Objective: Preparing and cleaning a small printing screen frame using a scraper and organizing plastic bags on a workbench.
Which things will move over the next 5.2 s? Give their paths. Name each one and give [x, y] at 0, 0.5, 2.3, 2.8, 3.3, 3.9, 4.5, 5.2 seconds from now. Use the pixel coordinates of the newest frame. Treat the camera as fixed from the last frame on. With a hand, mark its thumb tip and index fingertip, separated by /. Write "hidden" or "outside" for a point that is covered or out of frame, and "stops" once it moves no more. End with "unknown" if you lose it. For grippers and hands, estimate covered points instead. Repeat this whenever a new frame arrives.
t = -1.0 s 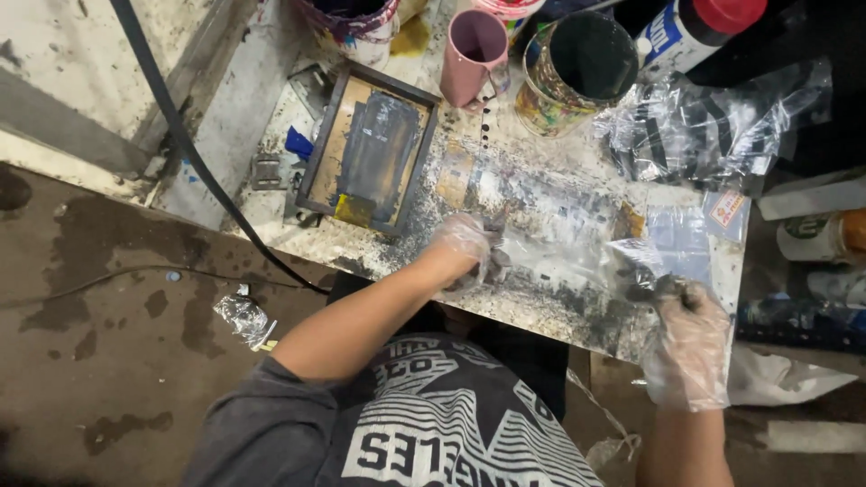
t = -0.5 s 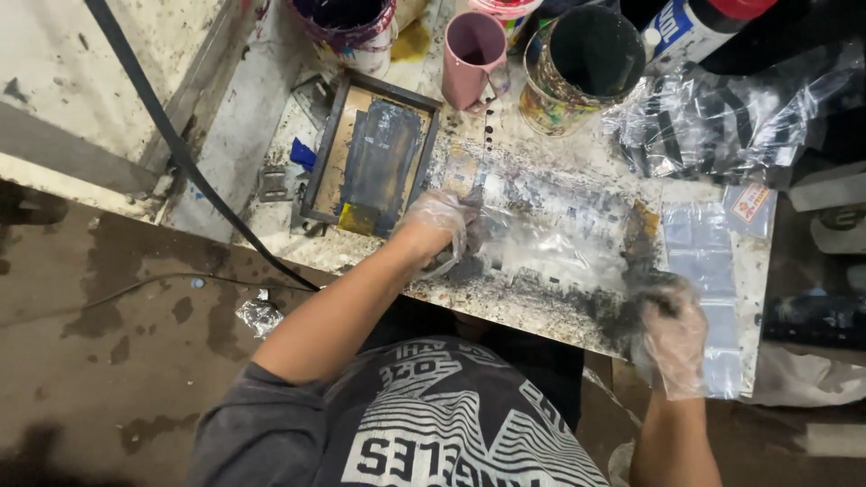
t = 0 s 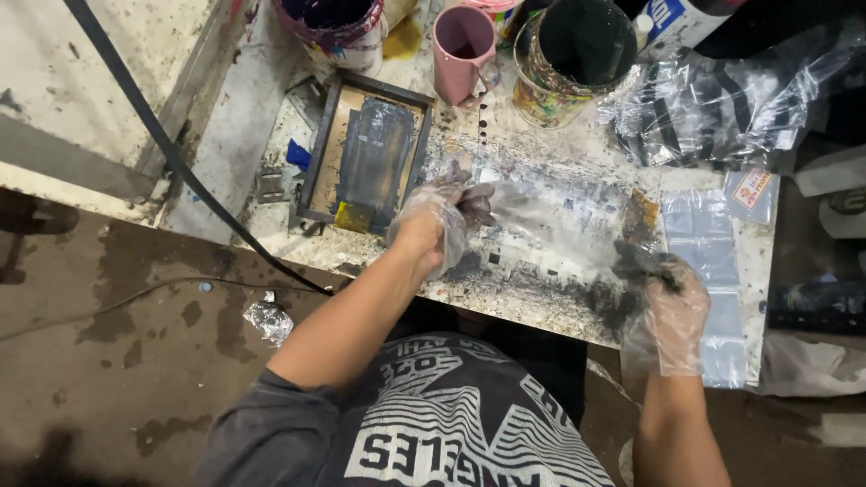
clear plastic bag strip: [555, 227] [547, 226] [548, 205] [547, 206] [539, 199] [536, 199] [532, 198] [510, 218]
left hand: [456, 196]/[454, 187] [431, 212]/[440, 212] [431, 217]/[438, 197] [430, 217]/[439, 196] [429, 224]/[428, 201] [499, 269]/[484, 210] [490, 264]/[478, 210] [301, 206]/[290, 197]
right hand: [647, 277]/[649, 269] [643, 276]/[640, 269] [685, 225]/[642, 204] [651, 224]/[643, 211] [616, 208]/[616, 209] [564, 260]/[577, 242] [578, 269]/[608, 243] [581, 281]/[615, 259]

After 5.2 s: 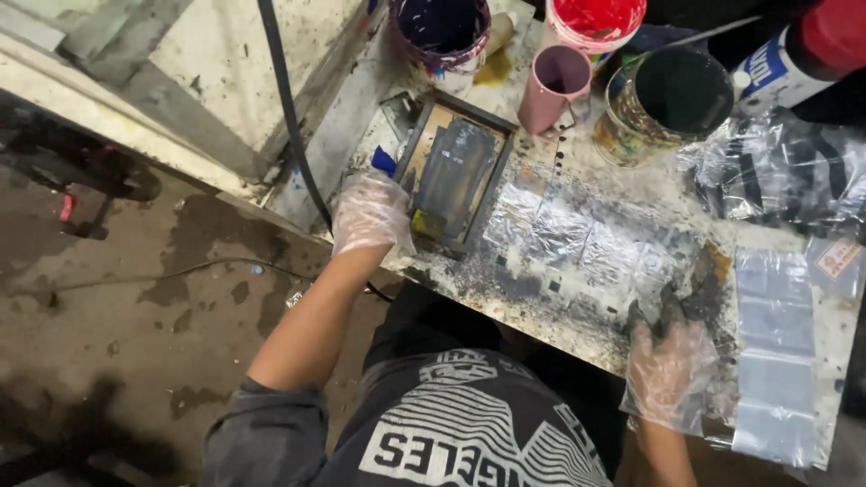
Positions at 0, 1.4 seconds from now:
left hand: [378, 204]/[369, 194] [395, 205]/[384, 206]

